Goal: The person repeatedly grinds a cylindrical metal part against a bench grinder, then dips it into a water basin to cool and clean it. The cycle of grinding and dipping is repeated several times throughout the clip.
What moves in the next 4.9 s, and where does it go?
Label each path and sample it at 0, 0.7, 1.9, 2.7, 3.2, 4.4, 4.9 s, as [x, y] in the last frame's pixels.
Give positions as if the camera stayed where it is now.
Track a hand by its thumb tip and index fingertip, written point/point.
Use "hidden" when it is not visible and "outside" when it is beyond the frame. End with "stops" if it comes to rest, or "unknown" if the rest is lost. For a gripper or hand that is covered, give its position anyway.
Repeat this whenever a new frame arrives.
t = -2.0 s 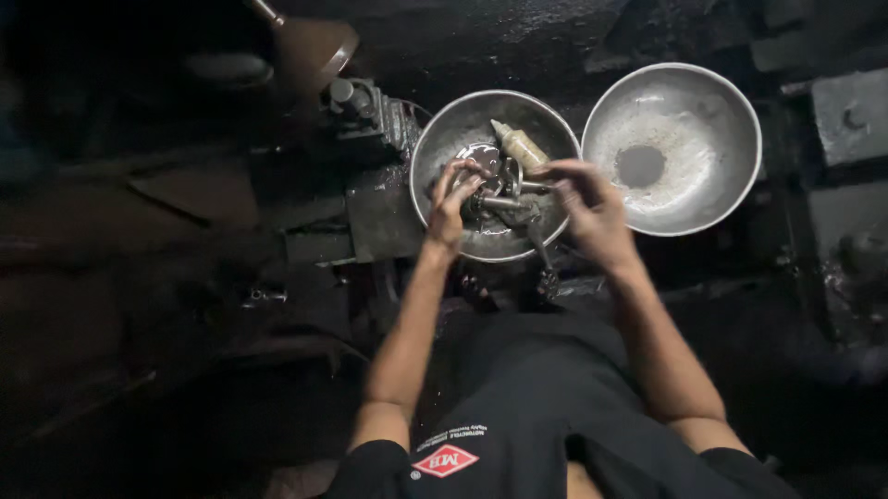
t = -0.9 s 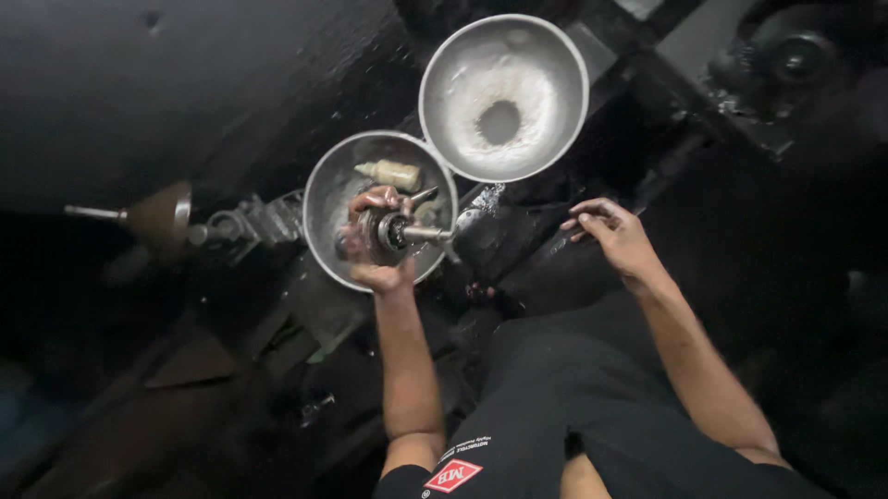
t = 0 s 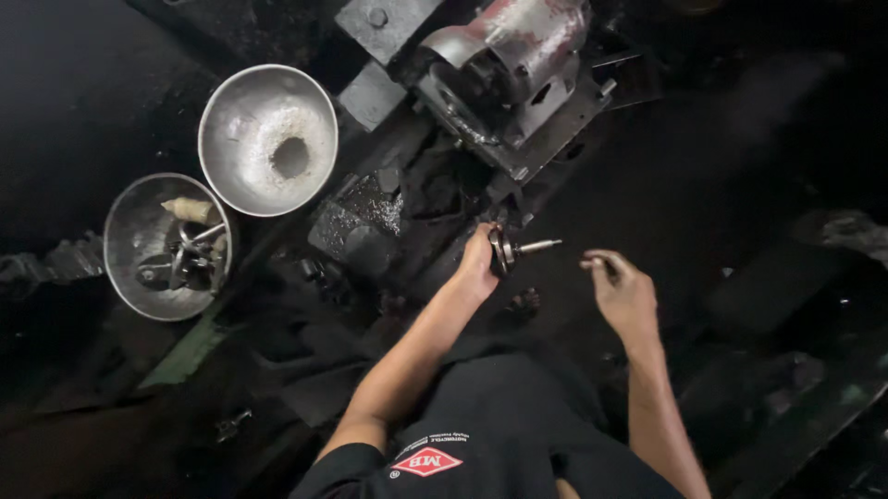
steel crankshaft half (disc with shaft): [506, 249] [527, 212] [518, 192] [519, 204] [500, 234] [525, 202] [520, 228]
left hand: [490, 223]/[502, 230] [505, 218]/[511, 190] [495, 204]/[506, 200] [494, 216]/[501, 214] [476, 250]/[478, 241] [505, 203]/[517, 190] [491, 227]/[515, 206]
right hand: [595, 262]/[591, 253] [515, 211]/[522, 194] [496, 213]/[509, 168] [509, 220]/[517, 199] [490, 253]/[496, 220] [510, 214]/[516, 203] [514, 261]/[510, 217]

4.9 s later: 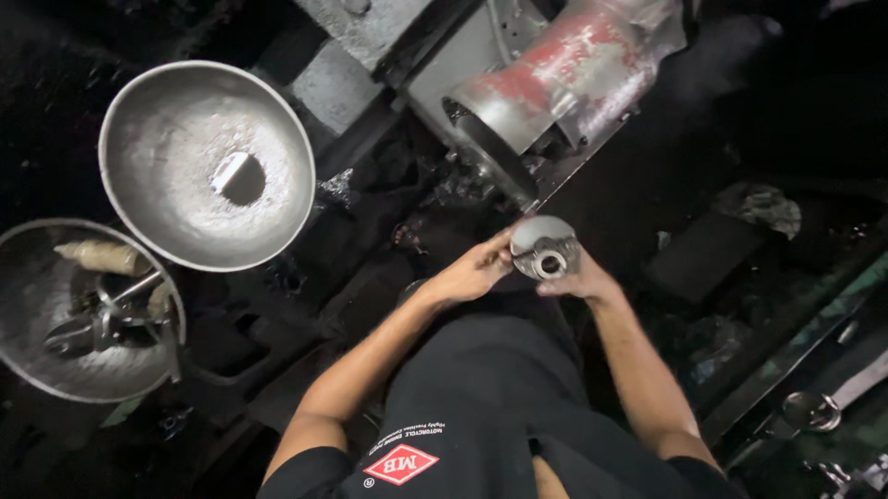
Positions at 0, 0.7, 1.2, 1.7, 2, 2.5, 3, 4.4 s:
steel crankshaft half (disc with shaft): [544, 248] [523, 210] [541, 212] [549, 250] [527, 222] [526, 206] [539, 235] [531, 228]
left hand: [516, 255]/[533, 218] [505, 220]/[506, 201] [519, 229]/[523, 206] [516, 237]/[538, 221] [499, 227]/[509, 211] [495, 210]/[500, 200] [506, 245]/[510, 216] [500, 236]/[506, 226]
right hand: [538, 286]/[527, 230] [514, 221]/[508, 217] [528, 230]/[520, 221] [525, 285]/[530, 247] [523, 239]/[517, 217] [517, 222]/[502, 202] [530, 258]/[521, 222] [522, 249]/[526, 214]

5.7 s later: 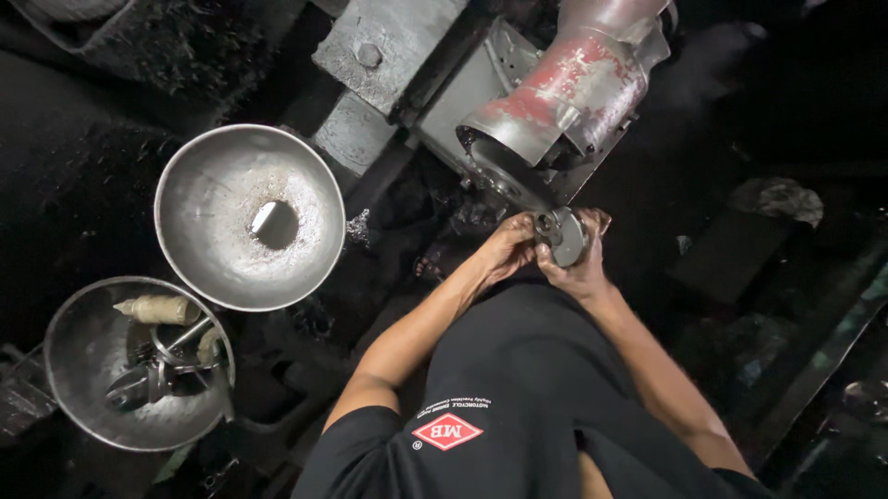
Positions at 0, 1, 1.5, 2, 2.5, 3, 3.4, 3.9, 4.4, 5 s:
steel crankshaft half (disc with shaft): [559, 234] [591, 207] [577, 194] [587, 198] [580, 222] [583, 202] [583, 213] [588, 206] [583, 229] [580, 201]
left hand: [536, 226]/[544, 222] [555, 222]/[564, 218] [546, 209]/[557, 207] [550, 214]/[558, 210] [542, 231]/[547, 229] [550, 216]/[558, 216] [551, 218]/[558, 218] [553, 216]/[561, 216] [548, 227]/[559, 224] [553, 220]/[558, 220]
right hand: [540, 247]/[568, 217] [578, 222]/[591, 190] [568, 206]/[585, 162] [568, 214]/[588, 174] [579, 249]/[570, 208] [553, 233]/[582, 181] [552, 232]/[584, 186] [554, 226]/[588, 179] [570, 258]/[579, 214] [557, 223]/[569, 168]

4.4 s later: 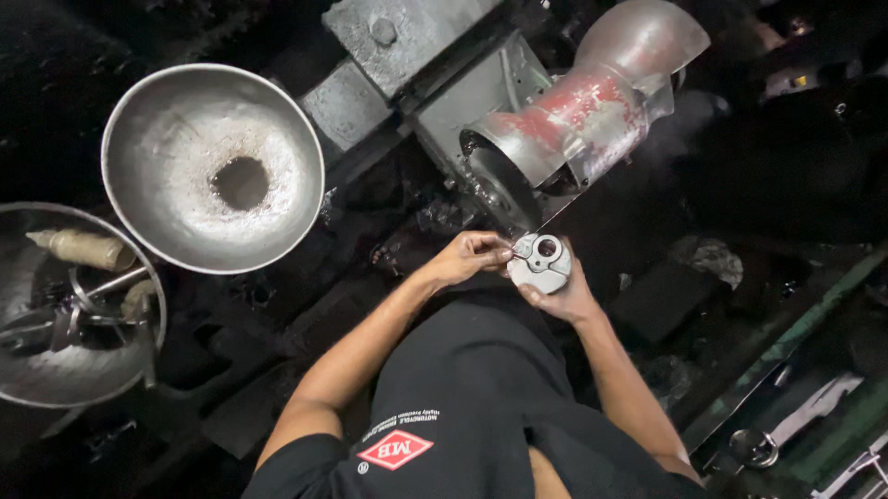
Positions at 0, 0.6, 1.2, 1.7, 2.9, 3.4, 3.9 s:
steel crankshaft half (disc with shaft): [538, 263] [541, 237] [557, 247] [534, 251] [532, 265] [533, 244] [529, 240]
left hand: [507, 255]/[517, 254] [512, 249]/[516, 249] [523, 255]/[530, 252] [505, 258]/[516, 242] [502, 268]/[511, 253] [517, 253]/[519, 239] [503, 245]/[513, 229]
right hand: [522, 289]/[538, 250] [517, 255]/[538, 205] [533, 264]/[562, 231] [502, 277]/[539, 237] [561, 267]/[529, 243] [566, 234]/[518, 237] [575, 228]/[507, 236]

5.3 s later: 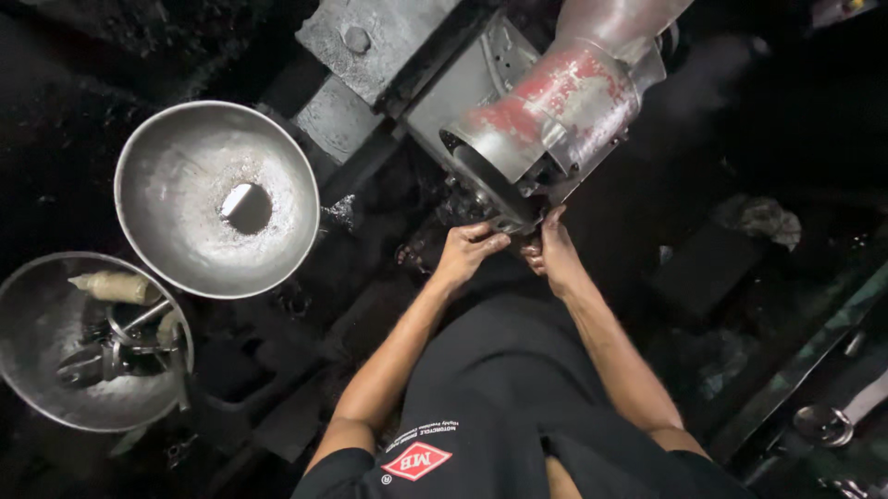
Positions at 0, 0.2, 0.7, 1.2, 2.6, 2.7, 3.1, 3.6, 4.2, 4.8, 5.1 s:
steel crankshaft half (disc with shaft): [518, 222] [516, 222] [514, 221] [543, 266] [532, 224] [530, 229] [516, 285] [540, 237] [528, 234] [520, 258] [503, 237]
left hand: [504, 236]/[506, 225] [504, 240]/[505, 224] [498, 244]/[500, 229] [516, 286]/[536, 238] [510, 240]/[515, 220] [507, 244]/[511, 220] [483, 298]/[507, 249] [513, 240]/[518, 232] [499, 234]/[505, 224] [492, 280]/[494, 238] [491, 257]/[491, 229]
right hand: [561, 205]/[528, 228] [557, 206]/[526, 232] [561, 213]/[519, 242] [581, 233]/[525, 274] [578, 210]/[528, 242] [580, 214]/[524, 244] [550, 296]/[510, 262] [542, 252]/[528, 237] [527, 252]/[516, 240] [560, 265]/[495, 274] [519, 234]/[534, 280]

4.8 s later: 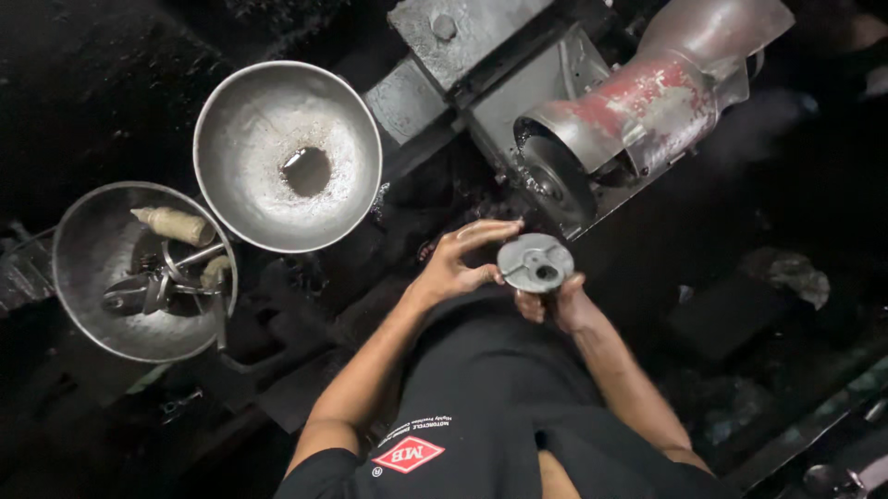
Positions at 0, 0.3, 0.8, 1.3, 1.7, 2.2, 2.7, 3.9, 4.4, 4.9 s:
steel crankshaft half (disc with shaft): [534, 262] [521, 238] [528, 232] [537, 234] [529, 239] [527, 232] [531, 230] [533, 227] [525, 231] [526, 226]
left hand: [502, 279]/[512, 237] [505, 256]/[510, 228] [518, 245]/[522, 224] [519, 246]/[525, 222] [509, 259]/[513, 234] [513, 238]/[513, 228] [520, 234]/[518, 219] [536, 219]/[513, 226] [516, 251]/[521, 228] [522, 233]/[515, 231]
right hand: [573, 275]/[506, 274] [537, 238]/[544, 287] [542, 229]/[530, 259] [544, 237]/[529, 244] [535, 248]/[528, 255] [540, 230]/[528, 253] [544, 230]/[534, 249] [548, 227]/[550, 253] [538, 234]/[532, 255] [543, 225]/[534, 246]

